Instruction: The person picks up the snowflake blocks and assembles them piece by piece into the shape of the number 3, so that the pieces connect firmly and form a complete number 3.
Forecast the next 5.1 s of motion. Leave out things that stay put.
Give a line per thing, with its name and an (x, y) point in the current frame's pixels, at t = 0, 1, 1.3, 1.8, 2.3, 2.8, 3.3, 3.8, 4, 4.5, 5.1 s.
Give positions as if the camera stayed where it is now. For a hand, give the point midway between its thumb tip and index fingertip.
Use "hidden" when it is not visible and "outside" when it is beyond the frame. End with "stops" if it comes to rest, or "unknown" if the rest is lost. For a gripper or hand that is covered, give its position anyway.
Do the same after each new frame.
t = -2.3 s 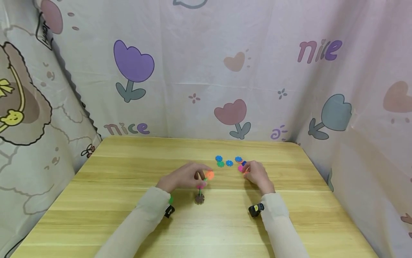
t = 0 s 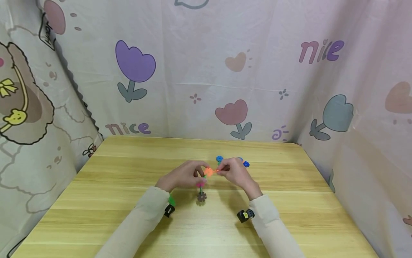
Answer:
orange snowflake block: (216, 171) (213, 170) (213, 171) (213, 168) (208, 162) stops
mint green snowflake block: (221, 164) (221, 164) (221, 164) (221, 164) (221, 164) (221, 164) (221, 165) (221, 166) (219, 163) (215, 163) (213, 163)
left hand: (205, 177) (204, 175) (204, 177) (205, 174) (205, 167) stops
right hand: (213, 174) (209, 173) (209, 173) (209, 171) (222, 160) (218, 164) (215, 167) (215, 163) (214, 161) (209, 161) (208, 162)

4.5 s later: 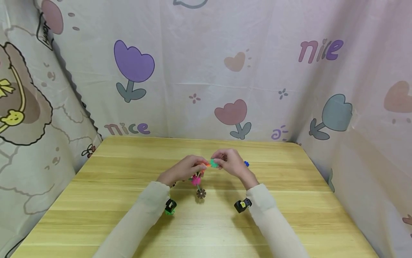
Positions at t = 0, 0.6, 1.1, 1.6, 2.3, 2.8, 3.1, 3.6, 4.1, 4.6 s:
pink snowflake block: (243, 169) (243, 169) (243, 169) (243, 169) (242, 168) (241, 172) (241, 175) (237, 170) (226, 163) (227, 160)
left hand: (204, 168) (203, 168) (203, 169) (206, 160) (209, 162) (210, 163) (210, 164) (211, 165) (211, 162) (213, 161)
right hand: (209, 161) (208, 162) (208, 162) (227, 157) (235, 171) (236, 176) (235, 178) (232, 169) (222, 165) (222, 162)

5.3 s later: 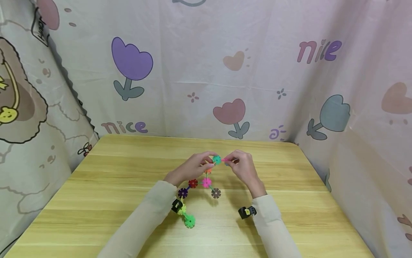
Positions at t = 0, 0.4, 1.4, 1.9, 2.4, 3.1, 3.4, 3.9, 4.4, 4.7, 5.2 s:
mint green snowflake block: (217, 160) (217, 161) (212, 160) (198, 154) (190, 152) (191, 153) stops
pink snowflake block: (225, 160) (224, 161) (221, 160) (205, 153) (195, 147) (195, 150) (197, 151) stops
light blue snowflake block: (228, 163) (228, 163) (228, 163) (228, 163) (228, 163) (226, 165) (226, 165) (226, 167) (222, 162) (217, 156) (210, 150)
left hand: (213, 161) (213, 162) (212, 164) (198, 157) (193, 151) (194, 153) stops
right hand: (221, 162) (220, 163) (217, 163) (222, 160) (225, 162) (225, 166) (221, 166) (221, 169) (218, 162) (213, 155) (204, 148)

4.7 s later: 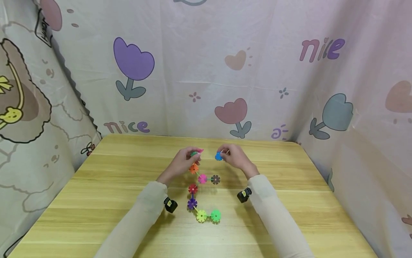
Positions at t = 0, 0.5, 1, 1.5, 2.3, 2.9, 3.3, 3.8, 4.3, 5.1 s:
light blue snowflake block: (219, 156) (211, 150) (207, 150) (207, 151) (207, 152) (202, 149) (201, 149) (202, 151) stops
right hand: (215, 155) (206, 148) (202, 147) (201, 148) (201, 148) (223, 147) (231, 157) (232, 161) (232, 162) (228, 156)

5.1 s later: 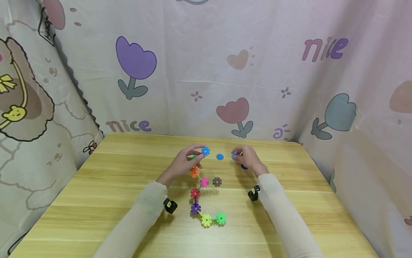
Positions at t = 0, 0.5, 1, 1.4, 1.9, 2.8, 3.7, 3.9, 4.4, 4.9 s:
mint green snowflake block: (193, 157) (194, 157) (194, 157) (194, 157) (194, 157) hidden (198, 164) (199, 165) (200, 166) (195, 166)
light blue snowflake block: (234, 156) (230, 152) (224, 150) (219, 150) (216, 150) (214, 151) (214, 152) (214, 151) (214, 153) (207, 153)
right hand: (230, 156) (225, 152) (219, 150) (214, 151) (210, 152) (208, 152) (207, 153) (208, 153) (207, 154) (224, 150)

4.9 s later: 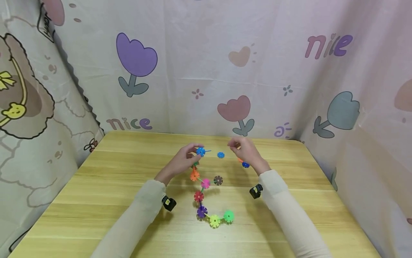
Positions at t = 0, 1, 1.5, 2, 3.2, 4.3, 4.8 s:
multicolored snowflake block assembly: (202, 191) (194, 189) stops
dark blue snowflake block: (245, 165) (245, 165) (246, 167) (240, 162) (218, 152) (214, 152) (213, 153)
right hand: (226, 148) (239, 163) (240, 166) (233, 161) (211, 149) (208, 151) (207, 151)

